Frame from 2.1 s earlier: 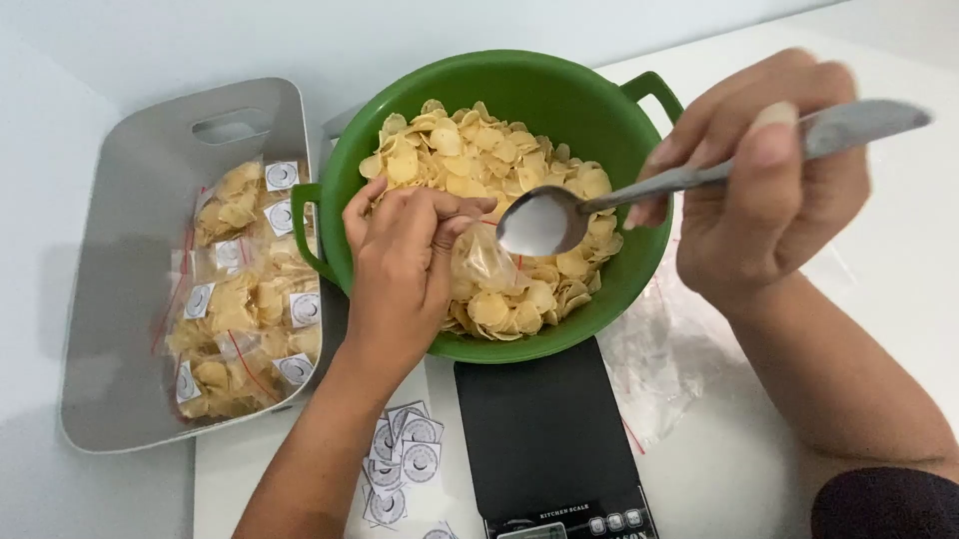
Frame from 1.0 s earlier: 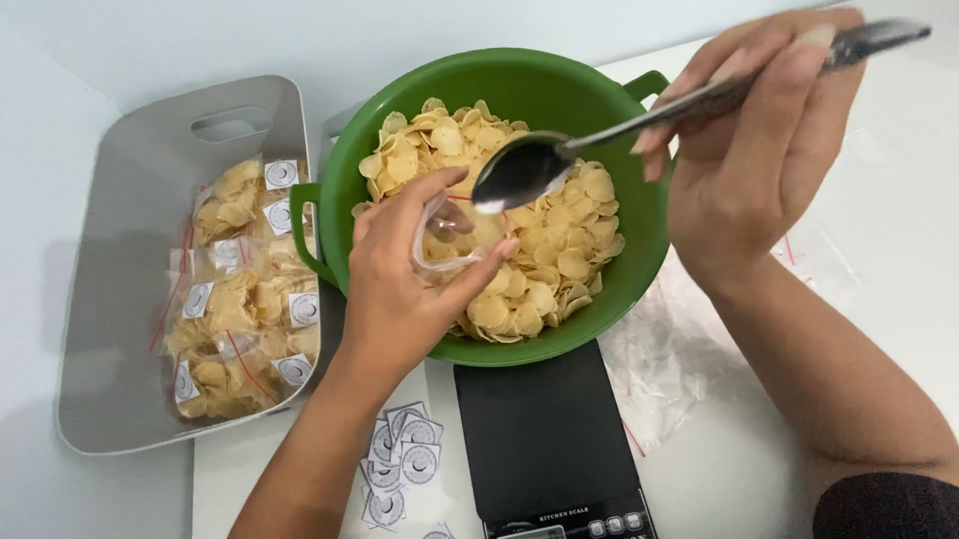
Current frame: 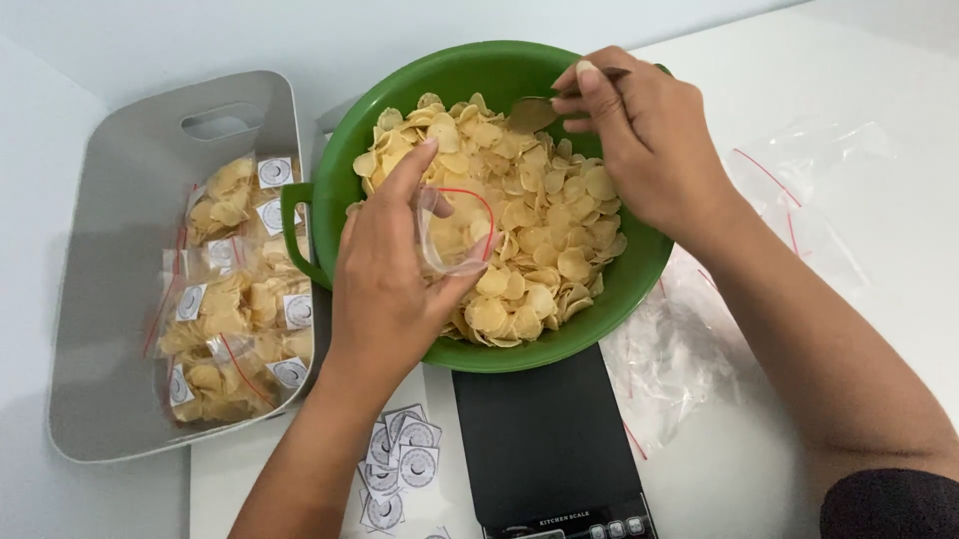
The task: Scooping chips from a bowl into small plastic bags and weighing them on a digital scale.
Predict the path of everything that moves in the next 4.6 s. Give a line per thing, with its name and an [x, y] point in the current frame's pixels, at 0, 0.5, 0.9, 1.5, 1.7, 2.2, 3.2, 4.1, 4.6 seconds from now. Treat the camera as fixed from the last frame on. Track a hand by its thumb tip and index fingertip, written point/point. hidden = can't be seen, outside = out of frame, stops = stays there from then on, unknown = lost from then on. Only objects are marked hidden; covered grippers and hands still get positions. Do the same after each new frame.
metal spoon: [562, 99] [584, 102] [584, 134] [578, 156] [574, 164] [619, 134] [639, 94] hidden hidden
left hand: [486, 242]/[429, 149] [486, 238]/[428, 150] [489, 242]/[437, 153] [489, 250]/[424, 142] [485, 249]/[409, 150] [476, 242]/[433, 168] [490, 249]/[436, 157] stops
right hand: [587, 66]/[560, 94] [617, 41]/[579, 102] [608, 51]/[584, 123] [591, 66]/[576, 136] [589, 72]/[578, 136] [674, 4]/[646, 78] [708, 6]/[653, 57] [538, 126]/[563, 124] [550, 111]/[573, 116]

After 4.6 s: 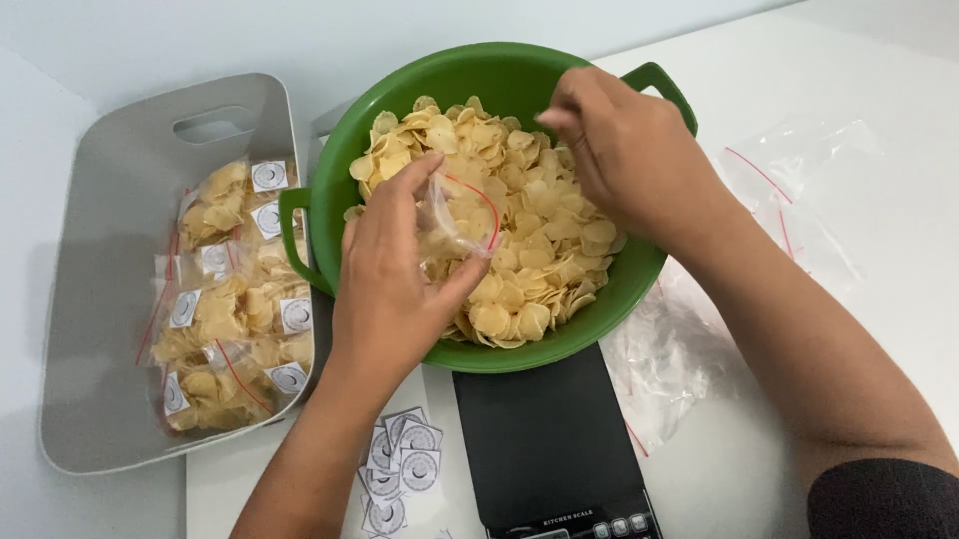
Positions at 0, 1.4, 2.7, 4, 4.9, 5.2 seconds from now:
metal spoon: hidden [606, 127] [583, 143] [635, 105] [581, 153] [560, 175]
left hand: [483, 253]/[440, 162] [484, 253]/[441, 161] [478, 238]/[421, 156] [488, 236]/[436, 160] stops
right hand: [545, 113]/[568, 118] [622, 37]/[606, 100] [606, 50]/[589, 108] outside/[655, 57] [589, 65]/[575, 123] [558, 99]/[556, 146]

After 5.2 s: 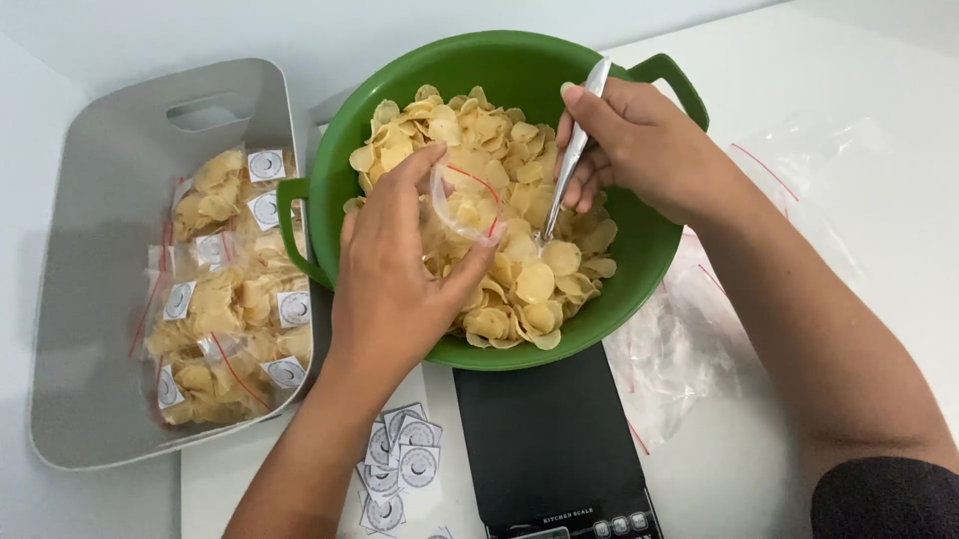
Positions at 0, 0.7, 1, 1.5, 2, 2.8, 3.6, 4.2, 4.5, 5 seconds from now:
metal spoon: [566, 168] [615, 131] [621, 107] [581, 132] [570, 161] [559, 205] [541, 177] stops
small clear zip bag of chips: [460, 216] [463, 216] [467, 219] [461, 219] [453, 215] [422, 257] [564, 501] [548, 445] stops
left hand: [491, 236]/[441, 151] [493, 235]/[443, 153] [498, 242]/[449, 158] [502, 233]/[445, 150] [495, 224]/[440, 145] [439, 235]/[398, 152] [550, 526]/[576, 405] [490, 433]/[468, 414] [441, 429]/[441, 394] [469, 425]/[469, 397]
right hand: [566, 89]/[563, 138] [654, 10]/[638, 71] outside/[658, 49] [638, 85]/[589, 104] [659, 153]/[579, 145] [559, 256]/[576, 252] [563, 530]/[509, 435] [592, 403]/[598, 404] [622, 376]/[624, 397] [581, 390]/[599, 407]

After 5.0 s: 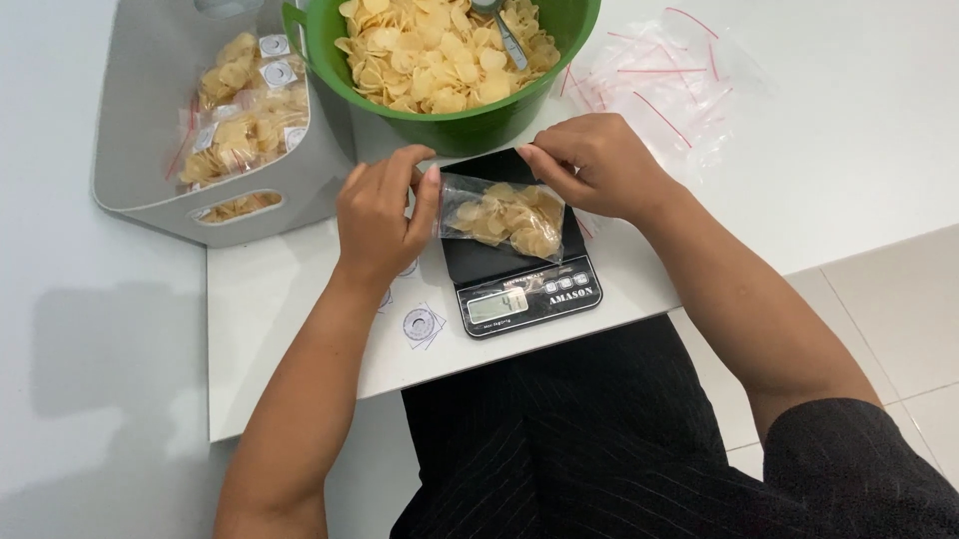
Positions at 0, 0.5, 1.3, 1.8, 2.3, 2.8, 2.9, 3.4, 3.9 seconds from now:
metal spoon: [501, 24] [501, 24] [501, 24] [501, 24] [501, 24] [489, 1] outside outside outside
small clear zip bag of chips: [502, 217] [502, 217] [502, 217] [497, 207] [371, 10] [430, 5] outside outside [433, 15]
left hand: [434, 169]/[435, 156] [439, 171]/[440, 158] [426, 165]/[428, 156] [443, 168]/[434, 153] outside [472, 10]/outside outside outside outside
right hand: [524, 146]/[544, 177] [526, 144]/[548, 175] [522, 149]/[545, 180] [523, 92]/[547, 115] [537, 30]/[510, 30] [509, 29]/[483, 21] [498, 0]/[487, 5] outside outside

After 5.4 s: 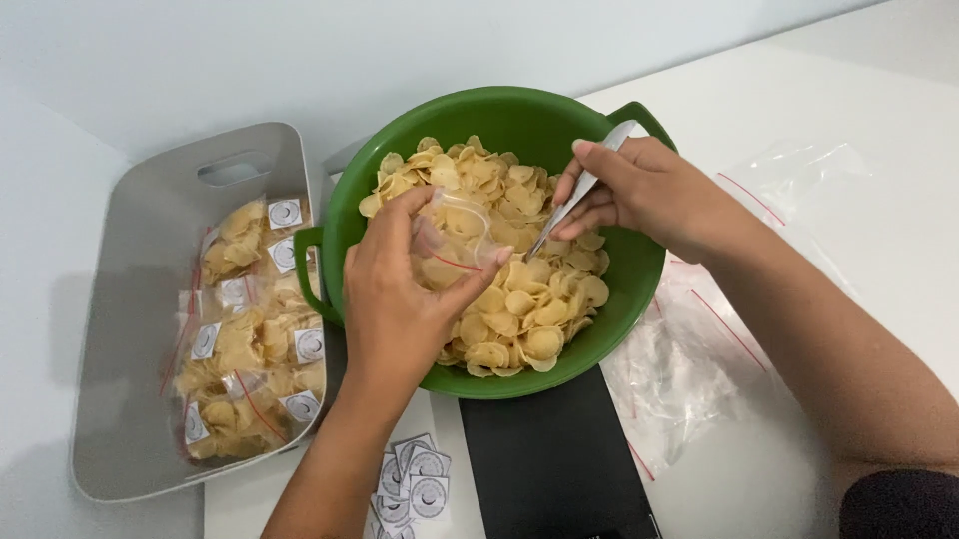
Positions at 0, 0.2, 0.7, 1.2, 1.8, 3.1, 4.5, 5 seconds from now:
metal spoon: [566, 207] [573, 201] [643, 134] [631, 139] [588, 190] [648, 137] [577, 191] [555, 230]
small clear zip bag of chips: [451, 244] [445, 244] [470, 244] [461, 252] [461, 255] [475, 258] [407, 246] [487, 375]
left hand: [503, 255]/[435, 196] [498, 258]/[433, 197] [522, 270]/[453, 185] [511, 272]/[448, 204] [512, 277]/[450, 211] [513, 277]/[463, 205] [441, 233]/[390, 212] [540, 462]/[454, 322]
right hand: [574, 142]/[557, 206] [596, 125]/[574, 185] [711, 32]/[670, 107] [740, 73]/[653, 102] [583, 122]/[574, 193] [716, 25]/[668, 108] [589, 169]/[584, 197] [586, 304]/[591, 264]

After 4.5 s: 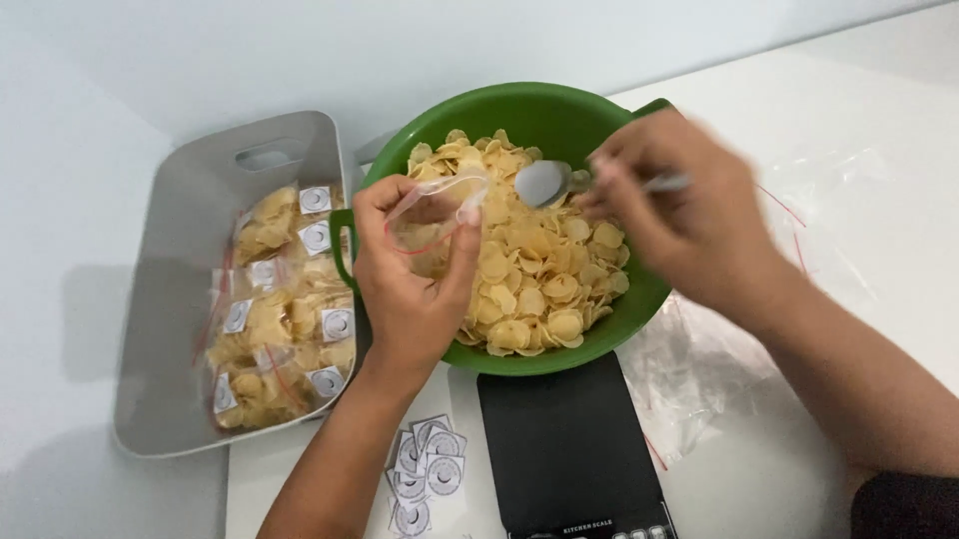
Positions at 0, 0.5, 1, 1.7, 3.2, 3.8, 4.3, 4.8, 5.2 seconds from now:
metal spoon: [599, 184] [575, 222] stops
small clear zip bag of chips: [436, 228] [513, 344] [584, 419] [554, 438] [554, 438] [554, 438] [552, 473] [536, 286] [491, 228]
left hand: [471, 214]/[422, 192] [568, 410]/[485, 291] [563, 437]/[531, 399] [481, 401]/[426, 449] [486, 404]/[474, 431] [484, 409]/[475, 439] [540, 471]/[531, 464] [509, 285]/[466, 221] [512, 288]/[476, 239]
right hand: [615, 158]/[609, 185] [606, 290]/[612, 252] [575, 464]/[534, 362] [598, 374]/[595, 363] [598, 382]/[608, 392] [596, 384]/[607, 393] [591, 457]/[567, 392] [527, 301]/[590, 237] [517, 244]/[521, 239]

